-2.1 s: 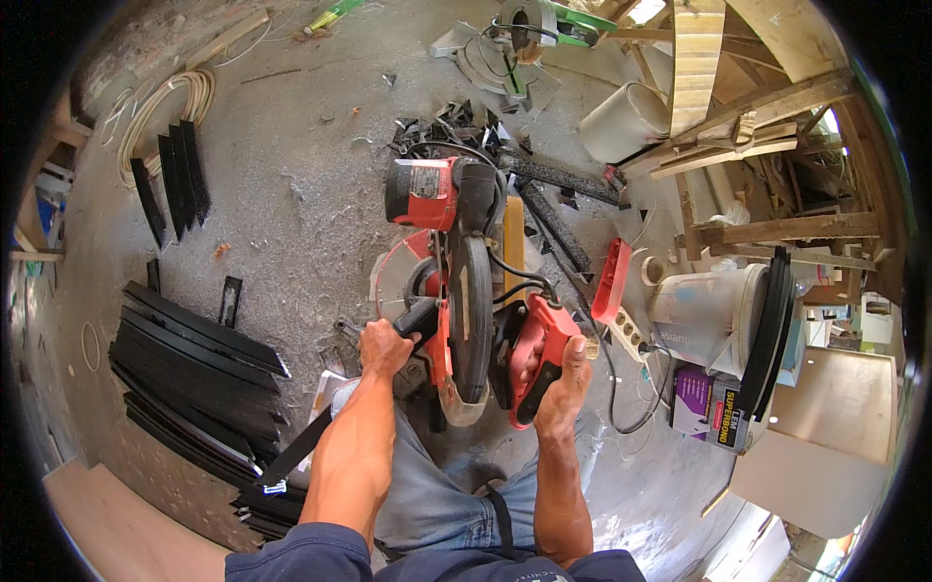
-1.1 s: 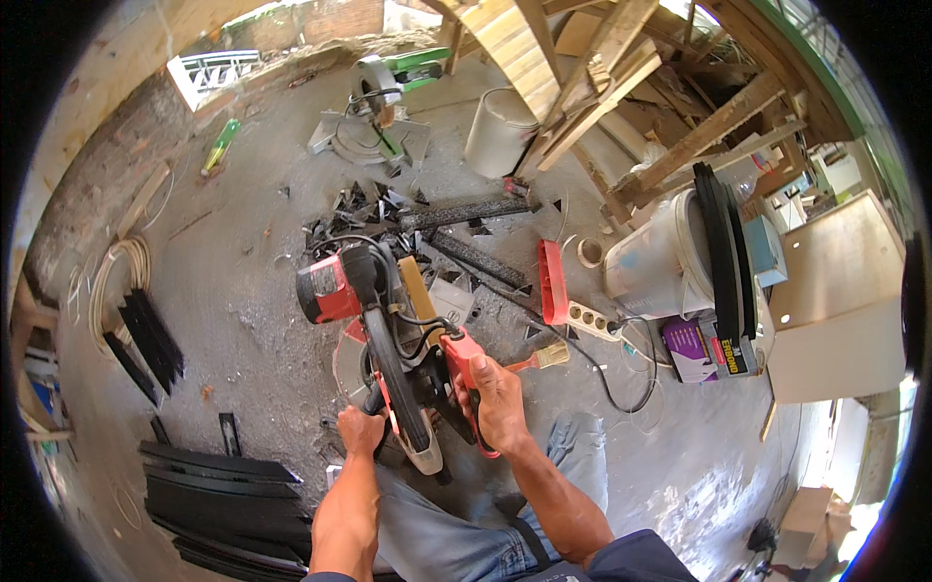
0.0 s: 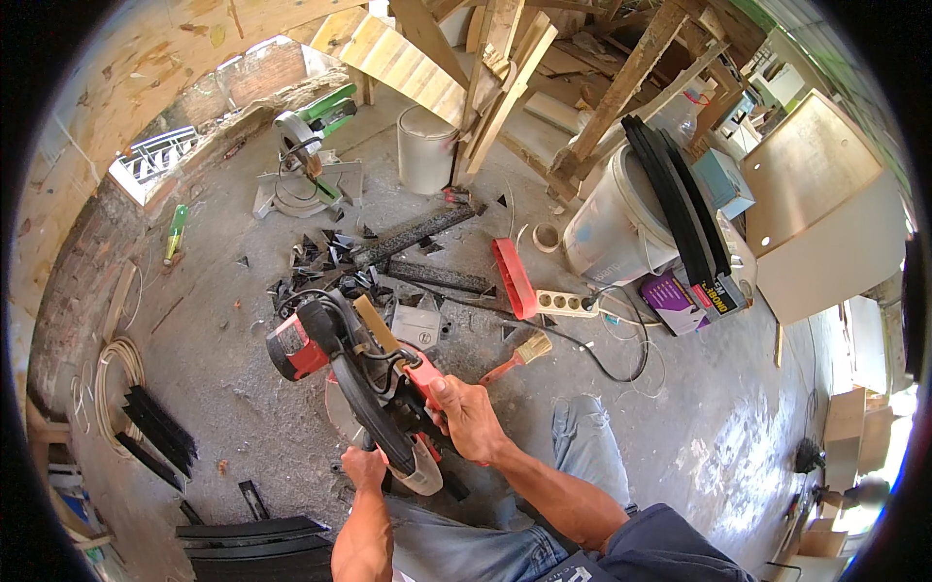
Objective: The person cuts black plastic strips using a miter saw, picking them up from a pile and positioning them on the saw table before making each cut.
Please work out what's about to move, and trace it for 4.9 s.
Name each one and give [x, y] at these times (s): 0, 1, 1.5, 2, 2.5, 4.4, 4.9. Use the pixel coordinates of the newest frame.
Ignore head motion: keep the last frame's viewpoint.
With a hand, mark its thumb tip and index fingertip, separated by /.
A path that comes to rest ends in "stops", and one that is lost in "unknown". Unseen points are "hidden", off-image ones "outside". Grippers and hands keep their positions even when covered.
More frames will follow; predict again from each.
left hand: [383, 441]/[363, 452] [355, 449]/[362, 458] [357, 451]/[363, 457] [369, 454]/[361, 457] [353, 450]/[360, 456] [372, 451]/[360, 457] [372, 454]/[359, 456]
right hand: [439, 379]/[437, 409] [442, 388]/[438, 414] [444, 393]/[442, 416] stops

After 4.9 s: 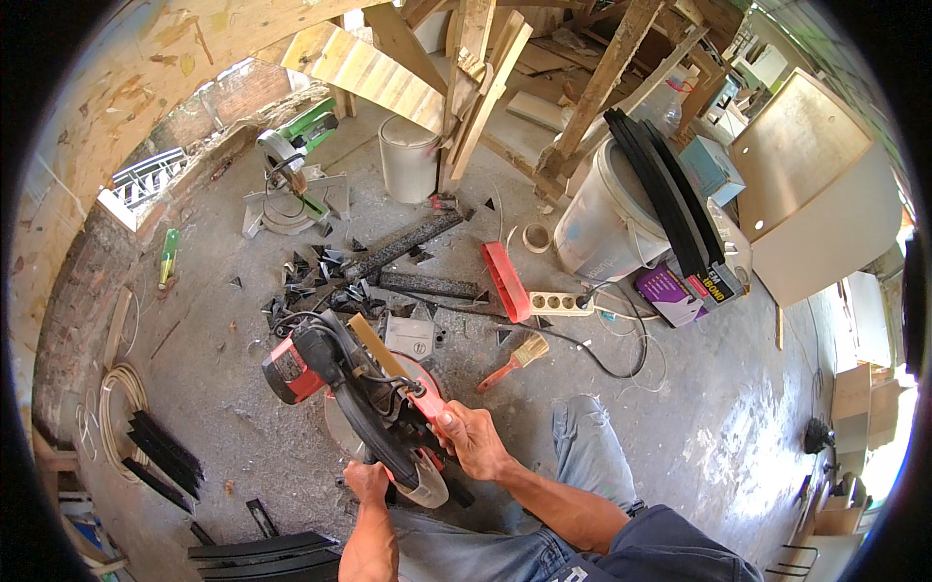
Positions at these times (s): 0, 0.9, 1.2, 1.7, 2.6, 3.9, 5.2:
left hand: [377, 465]/[364, 469] [376, 463]/[364, 470] [360, 465]/[364, 468] [378, 463]/[363, 468] [378, 462]/[365, 470] [356, 463]/[362, 466] [373, 457]/[361, 465]

